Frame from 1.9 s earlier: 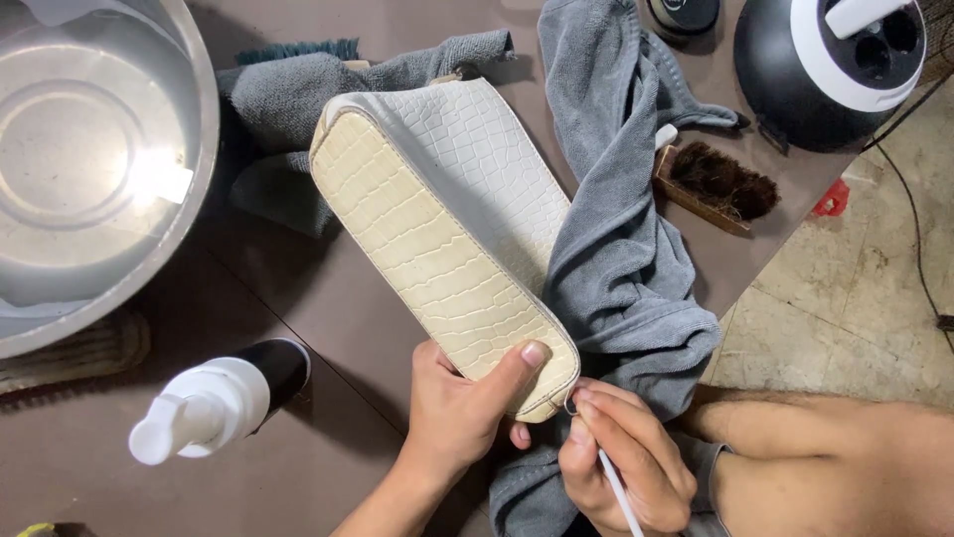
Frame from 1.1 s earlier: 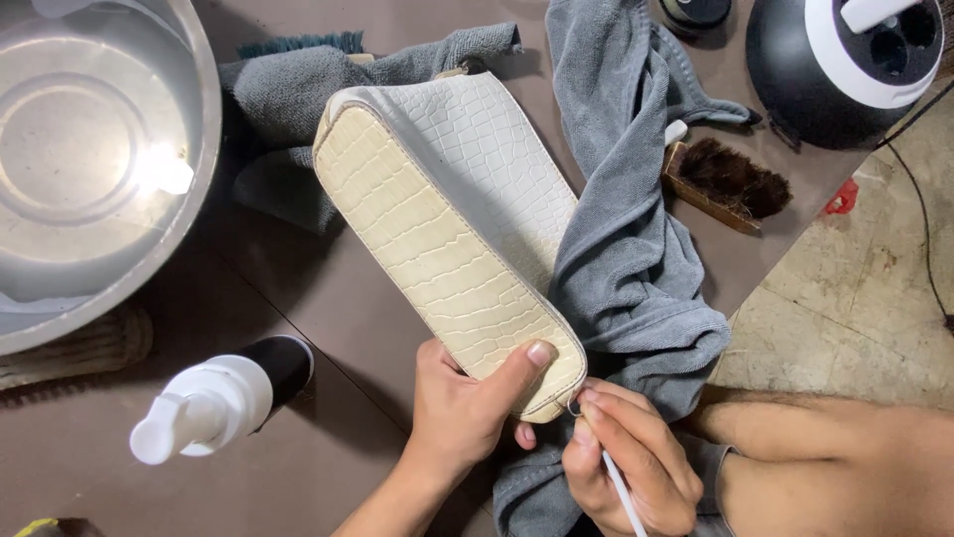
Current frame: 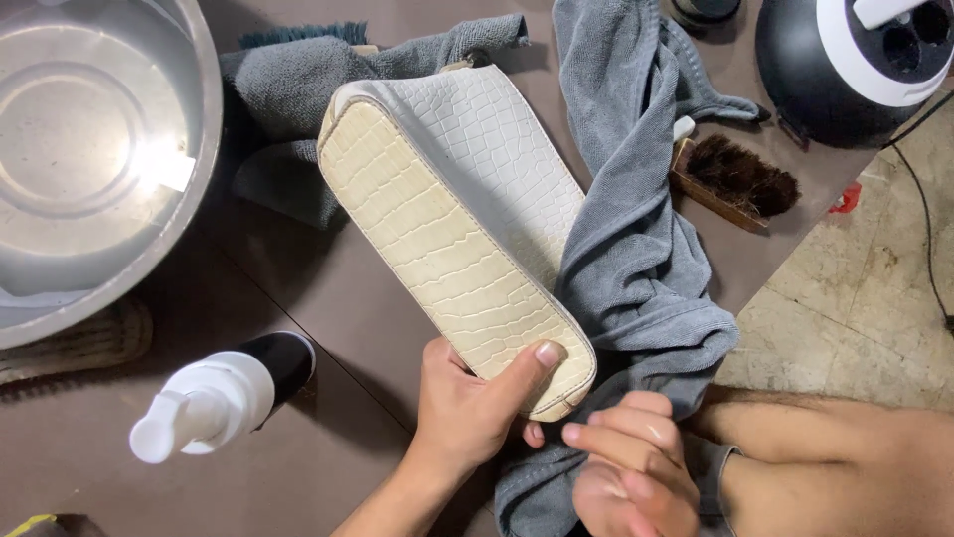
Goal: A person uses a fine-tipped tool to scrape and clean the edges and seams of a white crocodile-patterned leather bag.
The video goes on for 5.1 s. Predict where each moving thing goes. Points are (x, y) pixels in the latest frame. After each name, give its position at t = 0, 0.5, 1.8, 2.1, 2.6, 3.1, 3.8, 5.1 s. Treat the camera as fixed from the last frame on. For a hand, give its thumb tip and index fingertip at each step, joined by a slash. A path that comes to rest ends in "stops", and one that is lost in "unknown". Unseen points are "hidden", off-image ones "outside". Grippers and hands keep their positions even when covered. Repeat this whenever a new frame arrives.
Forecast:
white-handled metal pick tool: (660, 482) (658, 482) (669, 488) (681, 466) (677, 478) (667, 482) stops
left hand: (545, 354)/(547, 348) (545, 354)/(545, 342) (515, 358)/(533, 337) (516, 355)/(536, 331) (517, 356)/(539, 339) (514, 358)/(534, 343) (509, 353)/(527, 339) (512, 356)/(528, 335)
right hand: (644, 536)/(628, 469) (677, 494)/(621, 449) (609, 428)/(593, 397) (623, 427)/(602, 392) (611, 429)/(588, 407) (602, 427)/(579, 405) (593, 424)/(574, 400) (592, 432)/(574, 403)

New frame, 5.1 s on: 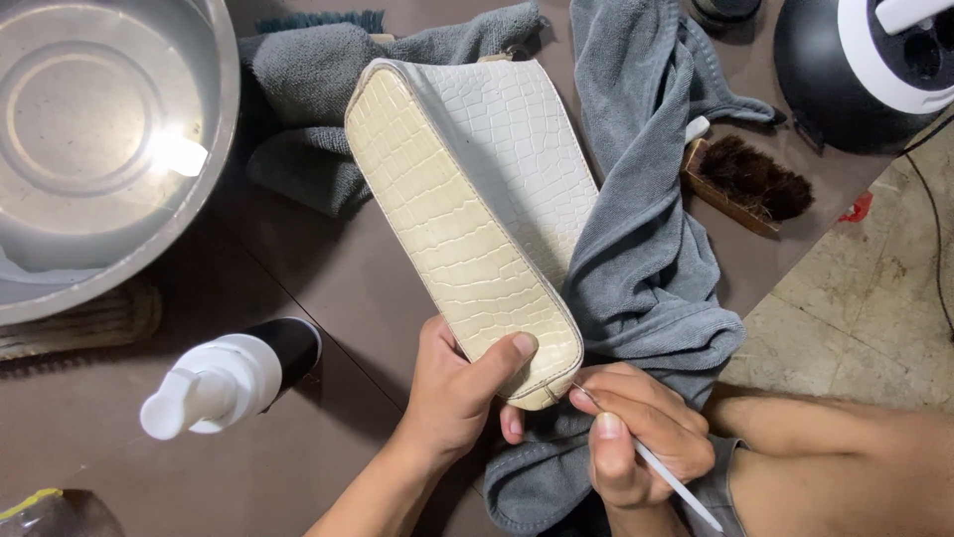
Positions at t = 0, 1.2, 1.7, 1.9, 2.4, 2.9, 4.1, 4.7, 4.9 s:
white and cream crocodile-patterned leather bag: (474, 221) (482, 199) (483, 188) (475, 207) (464, 218) (452, 188) (439, 168) (444, 164) (448, 162)
white-handled metal pick tool: (668, 476) (694, 377) (680, 339) (648, 324) (652, 298) (651, 289) (647, 344) (645, 352) (651, 354)
left hand: (521, 346)/(537, 326) (556, 380)/(522, 309) (495, 354)/(491, 293) (507, 344)/(513, 310) (486, 351)/(501, 299) (426, 357)/(457, 288) (425, 326)/(445, 298) (428, 326)/(452, 294) (432, 328)/(455, 293)
right hand: (598, 424)/(581, 395) (653, 399)/(663, 385) (653, 370)/(669, 344) (608, 357)/(633, 291) (589, 351)/(621, 305) (567, 336)/(611, 293) (549, 355)/(613, 340) (544, 358)/(619, 341) (548, 353)/(627, 343)

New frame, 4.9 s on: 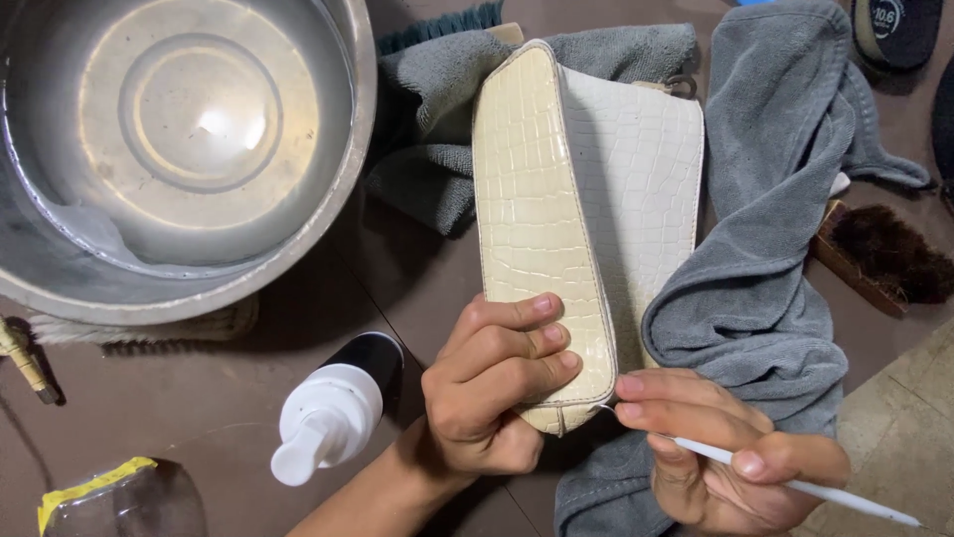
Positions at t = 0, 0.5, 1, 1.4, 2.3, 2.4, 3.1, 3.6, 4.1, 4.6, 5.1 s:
white and cream crocodile-patterned leather bag: (580, 231) (580, 238) (584, 239) (584, 243) (624, 249) (647, 263) (642, 285) (655, 286) (666, 289) (650, 275) (646, 355)
white-handled metal pick tool: (783, 479) (778, 478) (780, 485) (783, 486) (853, 467) (920, 495) (892, 430) (836, 425) (831, 425) (872, 463) (908, 498)
left hand: (541, 395)/(572, 368) (538, 389)/(570, 371) (533, 400)/(570, 369) (532, 397)/(572, 372) (570, 408)/(612, 373) (589, 462)/(629, 391) (614, 441)/(619, 397) (613, 449)/(646, 407) (608, 475)/(672, 426) (613, 364)/(669, 342) (622, 485)/(703, 426)
right hand: (658, 443)/(754, 459) (652, 444)/(743, 458) (656, 446)/(747, 464) (659, 444)/(748, 462) (712, 422)/(816, 445) (774, 429)/(863, 450) (812, 413)/(791, 416) (785, 425)/(789, 404) (785, 435)/(828, 395) (871, 465)/(848, 465) (919, 498)/(895, 502)

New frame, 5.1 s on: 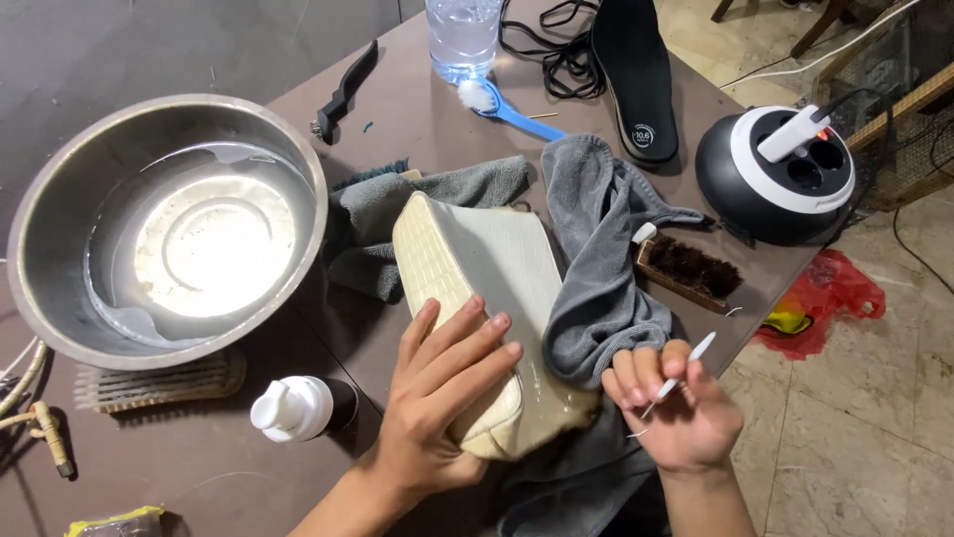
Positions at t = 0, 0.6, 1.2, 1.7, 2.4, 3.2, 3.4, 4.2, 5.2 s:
white and cream crocodile-patterned leather bag: (486, 316) (491, 390) (493, 368) (489, 359) stops
white-handled metal pick tool: (680, 371) (671, 371) (631, 436) (628, 469) (637, 481) (681, 501) (677, 519) (672, 534) (671, 534)
left hand: (506, 422)/(522, 346) (494, 510)/(549, 402) (494, 523)/(515, 378) (494, 508)/(513, 379) (493, 517)/(514, 380) (483, 531)/(513, 381) (494, 528)/(516, 385) stops
right hand: (689, 371)/(671, 376) (659, 384)/(638, 369) (602, 471)/(608, 448) (612, 476)/(555, 488) (579, 499)/(552, 487) (589, 506)/(572, 488) (578, 519)/(563, 503) (570, 513)/(559, 501) (570, 516)/(557, 503)

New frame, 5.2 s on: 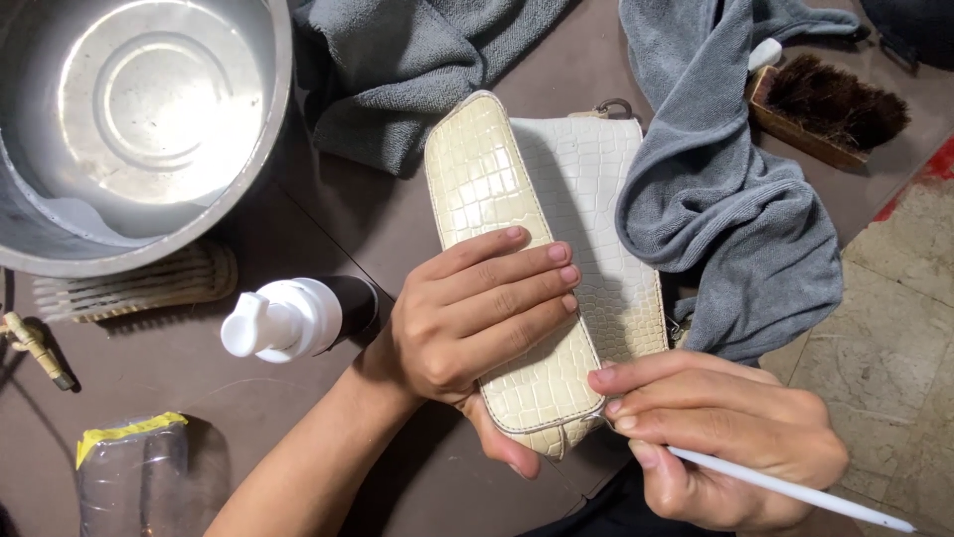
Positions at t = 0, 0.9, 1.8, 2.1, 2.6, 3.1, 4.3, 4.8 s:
white and cream crocodile-patterned leather bag: (543, 265) (543, 269) (543, 268) (543, 270) (540, 273) (542, 276) (549, 273) (558, 279)
left hand: (551, 473)/(573, 304) (549, 473)/(570, 305) (547, 476)/(572, 305) (547, 476)/(572, 305) (542, 475)/(569, 303) (542, 480)/(568, 304) (544, 478)/(572, 297) (539, 489)/(576, 298)
right hand: (636, 450)/(623, 437) (632, 450)/(622, 437) (635, 450)/(622, 438) (633, 450)/(623, 439) (730, 463)/(720, 434) unknown

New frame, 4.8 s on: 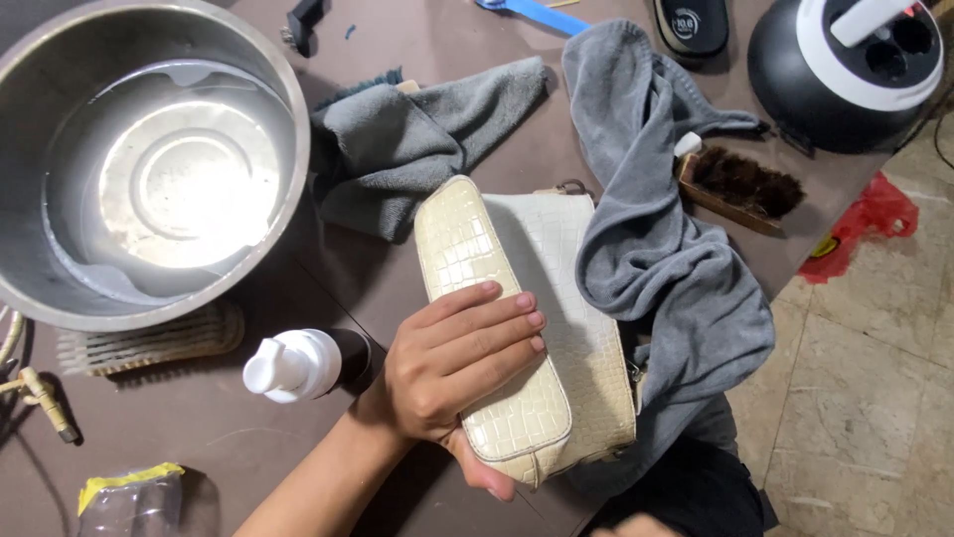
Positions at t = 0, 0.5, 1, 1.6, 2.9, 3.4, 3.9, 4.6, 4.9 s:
left hand: (510, 501)/(540, 341) (513, 493)/(541, 336) (513, 501)/(540, 340) (515, 502)/(543, 342) (498, 518)/(529, 353) (504, 527)/(534, 360) (508, 510)/(534, 350) stops
right hand: (660, 124)/(633, 97) (656, 81)/(633, 58) (658, 95)/(643, 78) (625, 87)/(610, 82) (625, 292)/(618, 278) (686, 367)/(678, 371) (645, 85)/(631, 74) (657, 114)/(652, 94) (616, 134)/(619, 119)

